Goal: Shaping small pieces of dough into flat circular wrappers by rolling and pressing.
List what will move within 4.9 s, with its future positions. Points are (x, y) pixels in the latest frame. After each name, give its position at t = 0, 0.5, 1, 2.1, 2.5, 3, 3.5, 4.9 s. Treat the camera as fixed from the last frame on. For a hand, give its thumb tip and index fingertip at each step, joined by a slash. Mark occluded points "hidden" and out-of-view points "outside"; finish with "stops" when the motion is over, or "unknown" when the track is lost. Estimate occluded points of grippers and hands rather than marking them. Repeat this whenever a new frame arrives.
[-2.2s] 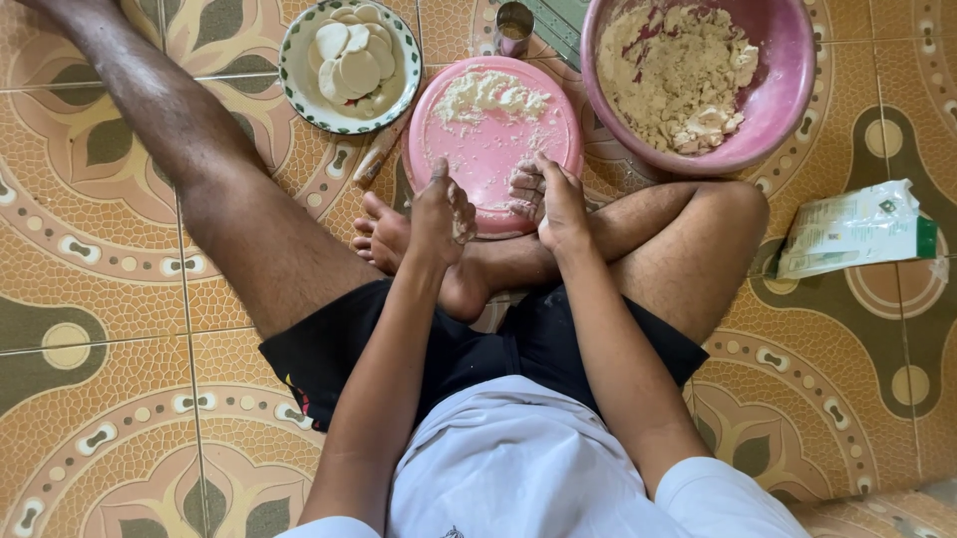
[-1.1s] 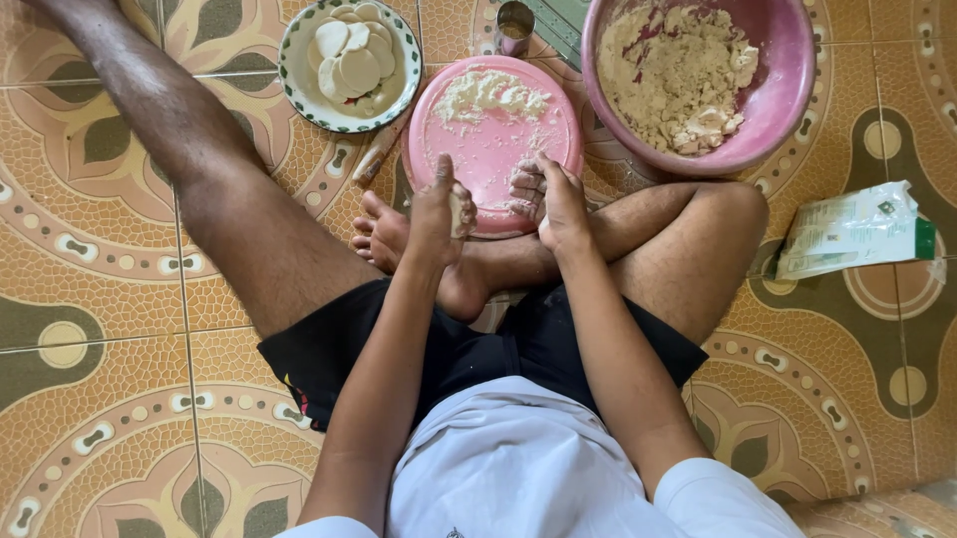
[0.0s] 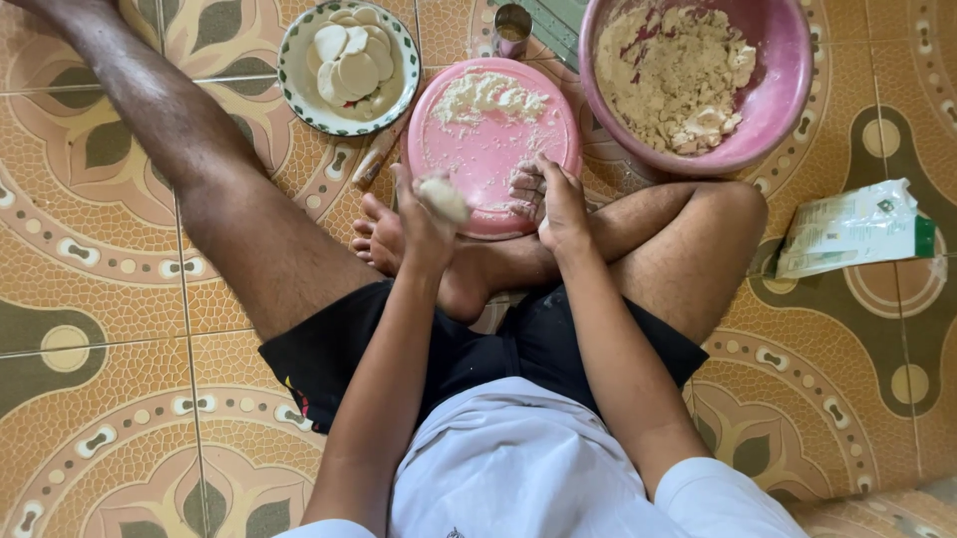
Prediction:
small white dough lump: (444, 199) (440, 186) (445, 207) (441, 199) (445, 212) (456, 189) (463, 208) (458, 215)
left hand: (392, 158)/(437, 174) (414, 160)/(452, 163) (429, 158)/(442, 187) (415, 153)/(442, 168) (421, 150)/(435, 190) (446, 162)/(456, 151) (460, 170)/(470, 174) (439, 157)/(457, 202)

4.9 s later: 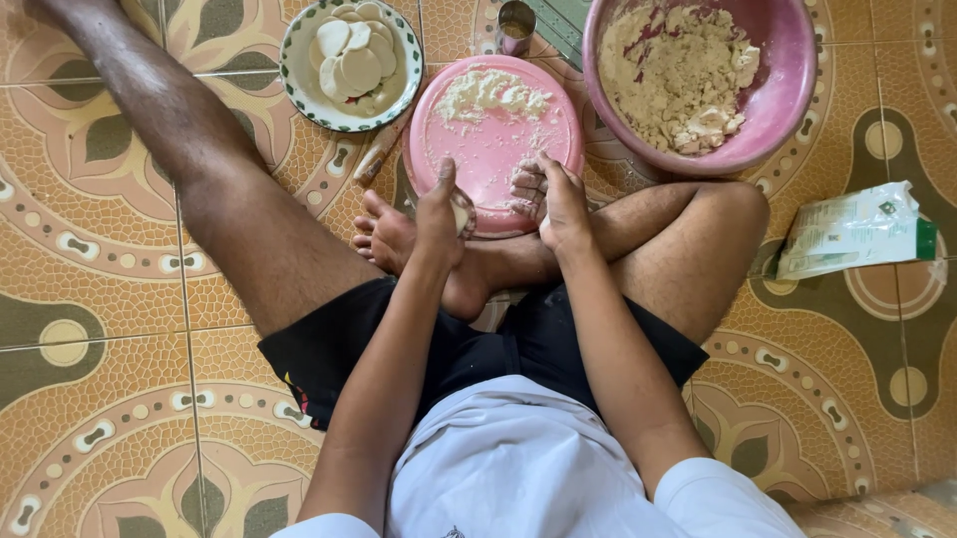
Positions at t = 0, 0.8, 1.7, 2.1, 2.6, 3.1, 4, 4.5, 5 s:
small white dough lump: (459, 215) (468, 175) (461, 205) (456, 197) (456, 205) (464, 196) (454, 200) (461, 183) (457, 193)
left hand: (440, 157)/(458, 202) (445, 156)/(481, 155) (473, 168)/(463, 183) (462, 163)/(473, 179) (420, 152)/(459, 191) (431, 157)/(477, 160) (447, 164)/(460, 174) (449, 166)/(460, 148) (429, 159)/(469, 158)

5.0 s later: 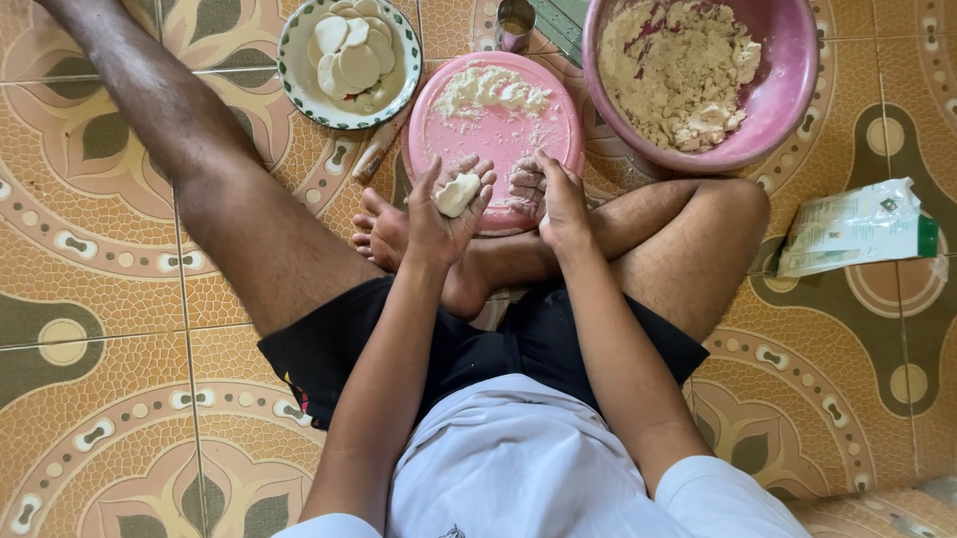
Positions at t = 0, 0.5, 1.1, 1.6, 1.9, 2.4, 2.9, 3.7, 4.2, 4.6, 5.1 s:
small white dough lump: (458, 193) (463, 209) (457, 197) (462, 197) (458, 205) (471, 207) (474, 196) (457, 200) (462, 190) (454, 204) (460, 206)
left hand: (429, 159)/(470, 157) (435, 150)/(462, 195) (412, 155)/(463, 170) (447, 153)/(470, 167) (430, 146)/(452, 195) (484, 173)/(481, 165) (456, 161)/(479, 148) (437, 151)/(452, 189) (459, 154)/(463, 146) (416, 147)/(460, 187) (424, 150)/(457, 199)

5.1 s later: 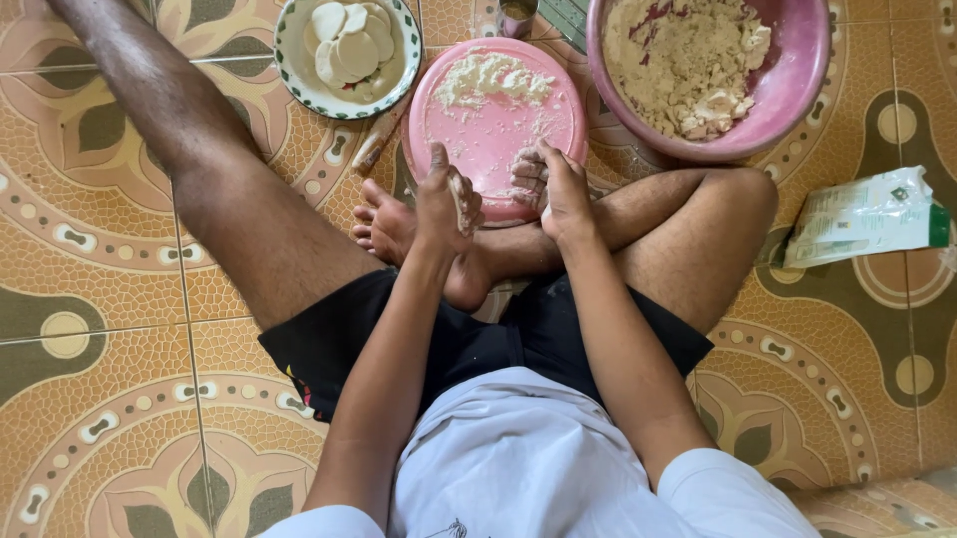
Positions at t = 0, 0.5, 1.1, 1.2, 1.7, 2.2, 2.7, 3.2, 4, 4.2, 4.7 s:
small white dough lump: (459, 203) (454, 195) (443, 197) (446, 201) (446, 201) (456, 190) (451, 198) (478, 173) (461, 210) (456, 207) (467, 195)
left hand: (423, 146)/(457, 196) (424, 152)/(472, 152) (413, 140)/(447, 172) (413, 141)/(444, 181) (399, 146)/(438, 188) (465, 156)/(461, 150) (410, 141)/(441, 189) (459, 153)/(464, 132) (447, 147)/(459, 196) (433, 149)/(447, 202) (434, 155)/(475, 163)

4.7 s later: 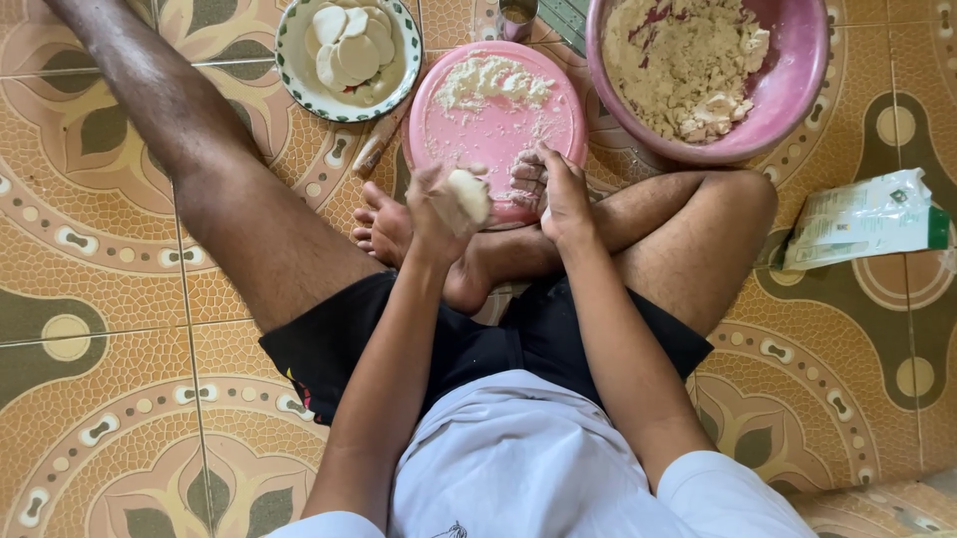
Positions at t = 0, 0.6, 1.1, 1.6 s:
small white dough lump: (468, 196) (458, 190) (450, 206) (432, 200)
left hand: (435, 157)/(476, 164) (434, 150)/(468, 144) (430, 152)/(437, 189) (393, 157)/(380, 169)

